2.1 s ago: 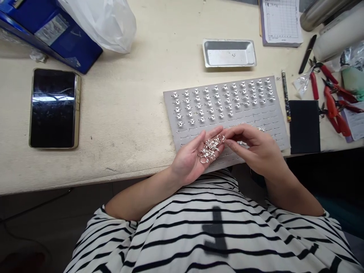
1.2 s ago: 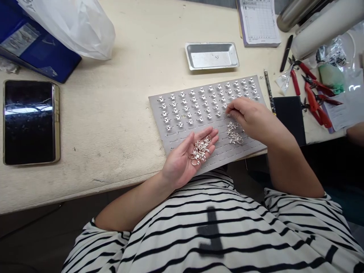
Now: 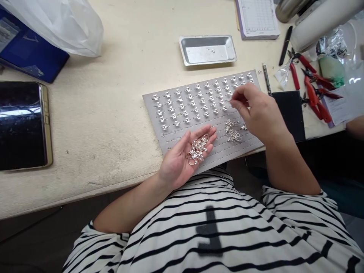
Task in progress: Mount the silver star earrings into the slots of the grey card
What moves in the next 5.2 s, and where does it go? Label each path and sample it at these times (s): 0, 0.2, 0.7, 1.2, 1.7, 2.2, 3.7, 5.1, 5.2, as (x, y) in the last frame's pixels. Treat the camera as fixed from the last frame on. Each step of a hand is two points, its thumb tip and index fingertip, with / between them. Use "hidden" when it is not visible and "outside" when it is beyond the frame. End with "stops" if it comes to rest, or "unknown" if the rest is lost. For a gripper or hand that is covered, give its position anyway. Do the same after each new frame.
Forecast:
silver star earring: hidden hidden (233, 120) (244, 111) (242, 113) (246, 112) (256, 106) (233, 106) (233, 106)
right hand: (232, 102)/(229, 103) (238, 110)/(232, 112) (236, 118)/(231, 121) (249, 109)/(247, 107) (246, 112)/(244, 114) (248, 116)/(248, 116) (257, 108)/(251, 108) (246, 105)/(242, 106) (249, 113)/(242, 114)

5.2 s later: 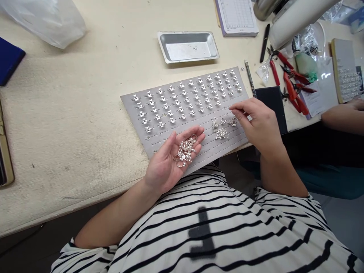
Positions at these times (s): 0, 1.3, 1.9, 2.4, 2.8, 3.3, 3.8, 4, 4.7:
silver star earring: hidden hidden hidden (235, 117) (238, 112) (237, 107) (239, 96) (234, 96) (234, 98)
right hand: (234, 111)/(227, 112) (230, 106)/(225, 103) (226, 101)/(230, 105) (244, 105)/(243, 107) (242, 107)/(241, 107) (238, 110)/(237, 110) (239, 100)/(236, 96) (237, 97)/(228, 95) (237, 100)/(233, 102)

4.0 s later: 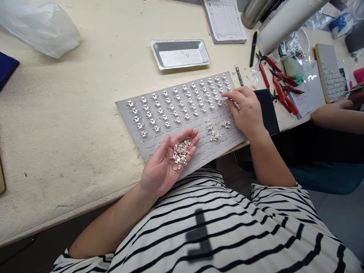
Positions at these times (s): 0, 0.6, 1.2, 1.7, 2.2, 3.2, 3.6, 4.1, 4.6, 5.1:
silver star earring: hidden hidden hidden hidden (227, 124) (233, 118) (235, 98) stops
right hand: (229, 100)/(221, 98) (229, 102)/(226, 104) (226, 102)/(226, 101) (230, 103)/(227, 102) (239, 109)/(237, 106) (238, 116)/(233, 116) (238, 99)/(233, 101) (237, 102)/(231, 106) (242, 104)/(235, 104) (231, 127)/(229, 126)

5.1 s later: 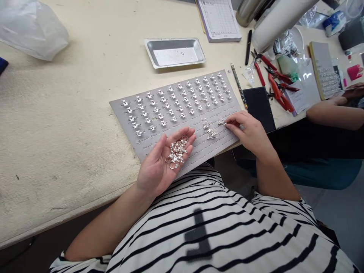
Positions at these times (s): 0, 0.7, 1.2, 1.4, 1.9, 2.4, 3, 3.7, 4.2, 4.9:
silver star earring: (225, 123) (232, 102) stops
silver star earring: (220, 122) (220, 122) (220, 122) (220, 122) (222, 116) (225, 104) stops
silver star earring: hidden hidden hidden hidden (205, 122) (205, 122) (205, 122) (208, 118) (217, 116) (217, 109)
right hand: (228, 125)/(225, 124) (233, 103)/(231, 103) (233, 103)/(235, 101) (230, 112)/(229, 110) (226, 118)/(221, 117) (229, 105)/(222, 102) (231, 103)/(228, 97) (209, 115)/(210, 118) (219, 118)/(219, 119) (221, 109)/(216, 110)

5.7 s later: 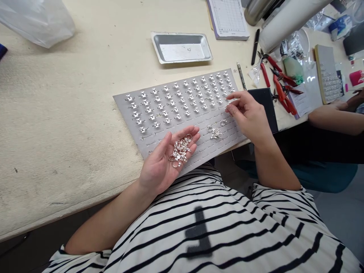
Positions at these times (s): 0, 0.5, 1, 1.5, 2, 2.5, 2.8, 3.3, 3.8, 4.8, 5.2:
silver star earring: (224, 123) (224, 123) (224, 123) (225, 116) (218, 110) (213, 111) stops
silver star earring: hidden hidden hidden hidden hidden hidden (190, 140) (192, 136) (191, 144) (194, 145) (197, 145)
left hand: (172, 129)/(193, 128) (172, 129)/(193, 127) (171, 128)/(192, 128) (171, 129)/(192, 128) (171, 129)/(192, 128) (171, 130)/(191, 125) (171, 131)/(190, 126) (180, 135)/(192, 131) (192, 144)/(193, 138) (194, 144)/(192, 145) (199, 148)/(193, 148)
right hand: (228, 107)/(225, 104) (225, 107)/(223, 106) (229, 108)/(228, 105) (226, 118)/(222, 117) (222, 112)/(216, 112) (220, 119)/(214, 114) (199, 141)/(189, 135) (199, 138)/(194, 136) (198, 145)/(194, 141) (199, 142)/(197, 142) (198, 142)/(199, 147)

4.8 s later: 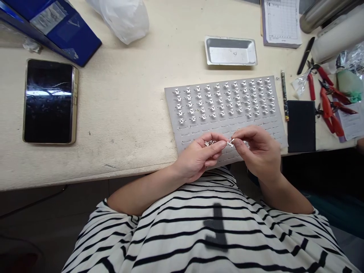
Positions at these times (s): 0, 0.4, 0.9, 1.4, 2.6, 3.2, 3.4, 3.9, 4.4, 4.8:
silver star earring: (230, 143) (233, 144) (231, 143) (244, 117) (240, 117) (241, 117) (241, 117) (241, 117) hidden hidden
silver star earring: hidden hidden hidden hidden hidden (226, 131) (226, 138) (232, 143) (237, 117) (233, 118)
left hand: (232, 141)/(227, 143) (237, 147)/(227, 145) (238, 147)/(227, 149) (210, 129)/(226, 129) (205, 125)/(224, 122) (216, 131)/(224, 127) (230, 138)/(226, 136) (237, 143)/(227, 148) (213, 127)/(220, 131) (211, 127)/(220, 133)
right hand: (232, 141)/(231, 141) (231, 142)/(231, 146) (234, 149)/(230, 146) (248, 118)/(245, 122) (244, 121)/(240, 124) (229, 133)/(225, 131) (228, 141)/(227, 137) (237, 148)/(233, 148) (241, 121)/(236, 124) (240, 122)/(233, 125)

